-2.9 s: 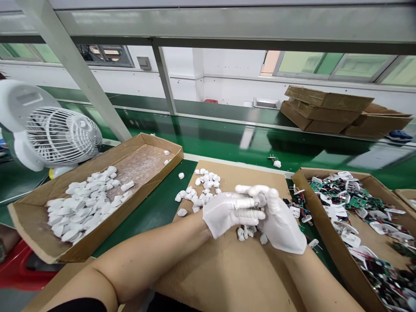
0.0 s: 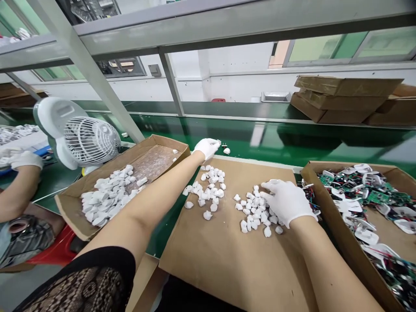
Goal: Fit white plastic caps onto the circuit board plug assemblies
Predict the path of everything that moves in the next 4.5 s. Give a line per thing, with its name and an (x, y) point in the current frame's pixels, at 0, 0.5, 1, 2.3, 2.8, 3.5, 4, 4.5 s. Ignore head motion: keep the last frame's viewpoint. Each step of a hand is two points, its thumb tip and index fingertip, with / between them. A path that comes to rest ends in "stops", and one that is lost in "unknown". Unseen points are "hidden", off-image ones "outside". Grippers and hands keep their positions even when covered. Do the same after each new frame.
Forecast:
circuit board plug assembly: (218, 143) (202, 143) (202, 143) (202, 143) (202, 143) hidden hidden hidden
circuit board plug assembly: hidden (289, 179) (289, 179) (289, 179) (289, 179) (289, 179) (291, 180) (240, 178)
white plastic cap: hidden hidden (253, 183) (244, 180) (242, 182) hidden hidden hidden
left hand: (221, 148)/(220, 151) (216, 184)/(221, 185) (253, 180)/(253, 178) (250, 174)/(259, 177) unknown
right hand: (267, 189)/(263, 184) (272, 186)/(267, 182) (253, 182)/(249, 180) (251, 190)/(246, 177) (241, 190)/(244, 180) (294, 165)/(288, 163) (293, 184)/(288, 183) (249, 190)/(245, 185)

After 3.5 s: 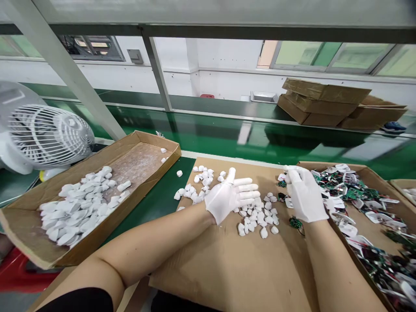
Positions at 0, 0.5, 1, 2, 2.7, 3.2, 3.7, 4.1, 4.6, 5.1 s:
circuit board plug assembly: (282, 179) (283, 180) (239, 182) (239, 185) (238, 184) (238, 184) (235, 182) (237, 183) (238, 183) (244, 196)
white plastic cap: hidden hidden hidden (266, 197) (263, 191) (260, 186) (262, 187) (264, 187) (265, 192) hidden
left hand: (235, 168)/(252, 180) (236, 170)/(250, 180) (238, 181)/(244, 182) (233, 186)/(236, 176) (233, 182)/(237, 177) (232, 181)/(236, 176) (230, 178)/(233, 176) (230, 179)/(235, 178) (232, 183)/(237, 178) (247, 195)/(253, 193)
right hand: (290, 167)/(283, 165) (286, 184)/(280, 183) (248, 193)/(243, 188) (268, 175)/(261, 172) (263, 178)/(255, 175) (267, 174)/(257, 178) (266, 178)/(261, 171) (268, 175)/(264, 169) (263, 180)/(258, 175) (248, 189)/(244, 181)

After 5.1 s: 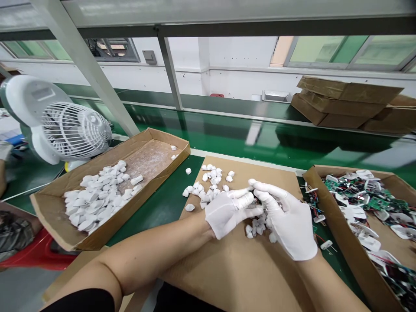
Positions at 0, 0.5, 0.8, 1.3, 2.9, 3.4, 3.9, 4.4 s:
white plastic cap: hidden hidden hidden hidden (250, 199) (258, 193) (259, 196) (255, 191)
left hand: (257, 196)/(263, 195) (252, 188)/(262, 190) (248, 187)/(258, 187) (254, 196)/(257, 200) (248, 189)/(254, 199) (254, 192)/(262, 193) (253, 197)/(258, 192) (253, 189)/(257, 192)
right hand: (259, 190)/(254, 182) (259, 198)/(252, 177) (256, 196)/(247, 180) (257, 195)/(252, 187) (248, 199)/(245, 182) (258, 191)/(251, 181) (252, 196)/(254, 180) (241, 208)/(256, 174)

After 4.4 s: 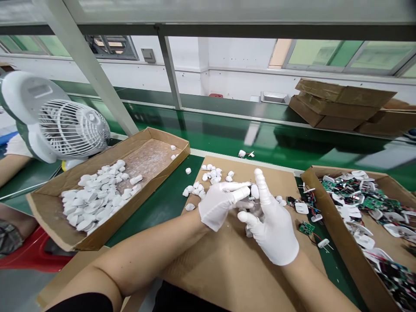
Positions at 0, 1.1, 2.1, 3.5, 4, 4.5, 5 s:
circuit board plug assembly: (252, 192) (252, 195) (250, 179) hidden hidden hidden hidden
circuit board plug assembly: (300, 206) (300, 206) (300, 206) hidden hidden (297, 204) (265, 191)
white plastic cap: (255, 191) (255, 192) (243, 185) hidden hidden hidden hidden
left hand: (254, 188)/(258, 192) (252, 191)/(262, 197) (251, 189)/(250, 187) (268, 182)/(265, 180) (261, 198)/(259, 176) (257, 195)/(260, 186) (260, 186)/(264, 187)
right hand: (243, 207)/(256, 174) (252, 197)/(270, 172) (254, 194)/(267, 169) (268, 183)/(261, 178) (286, 177)/(281, 174) (302, 206)/(303, 211) (275, 188)/(271, 194)

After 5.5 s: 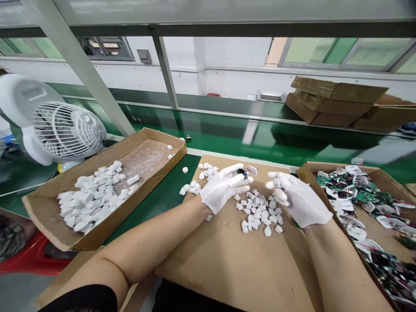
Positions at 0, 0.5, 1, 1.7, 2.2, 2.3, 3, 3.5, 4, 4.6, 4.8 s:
circuit board plug assembly: (248, 172) (246, 174) (248, 175) (250, 197) (248, 198) (245, 187) (233, 177) (237, 175) (245, 175) (252, 183) (252, 187)
white plastic cap: hidden (273, 193) (274, 194) (269, 185) (271, 185) (267, 187) (244, 204) (263, 187) (268, 192) (270, 204) (266, 206)
left hand: (243, 175)/(244, 165) (243, 176)/(245, 167) (245, 181)/(247, 169) (268, 202)/(261, 208) (271, 207)/(264, 197) (265, 195)/(260, 184) (236, 168)/(243, 170) (238, 167)/(240, 170) (239, 168)/(247, 172) (248, 179)/(257, 177) (253, 183)/(261, 183)
right hand: (278, 174)/(268, 174) (277, 171)/(266, 186) (276, 174)/(264, 179) (247, 185)/(266, 170) (256, 179)/(269, 170) (272, 175)/(276, 172) (243, 189)/(232, 191) (269, 179)/(263, 170) (270, 175)/(261, 171) (264, 180)/(263, 173) (256, 185)/(254, 177)

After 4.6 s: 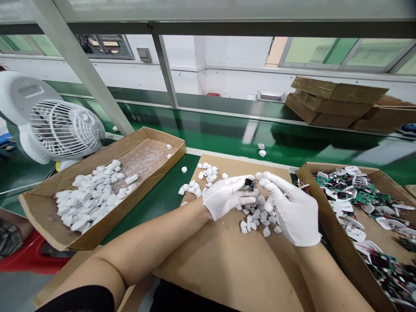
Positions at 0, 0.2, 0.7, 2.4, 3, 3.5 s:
circuit board plug assembly: (252, 183) (251, 187) (249, 187) (248, 188) (247, 189) (249, 196)
white plastic cap: (269, 205) (266, 207) (258, 211) (252, 184) (248, 186) (255, 194)
left hand: (247, 179)/(257, 177) (253, 183)/(261, 183) (251, 182)/(256, 185) (252, 185)/(258, 190) (256, 191)/(258, 191) (257, 195)/(258, 201)
right hand: (264, 180)/(263, 173) (256, 185)/(254, 177) (253, 188)/(250, 177) (254, 189)/(257, 169) (249, 192)/(244, 178) (245, 205)/(256, 168)

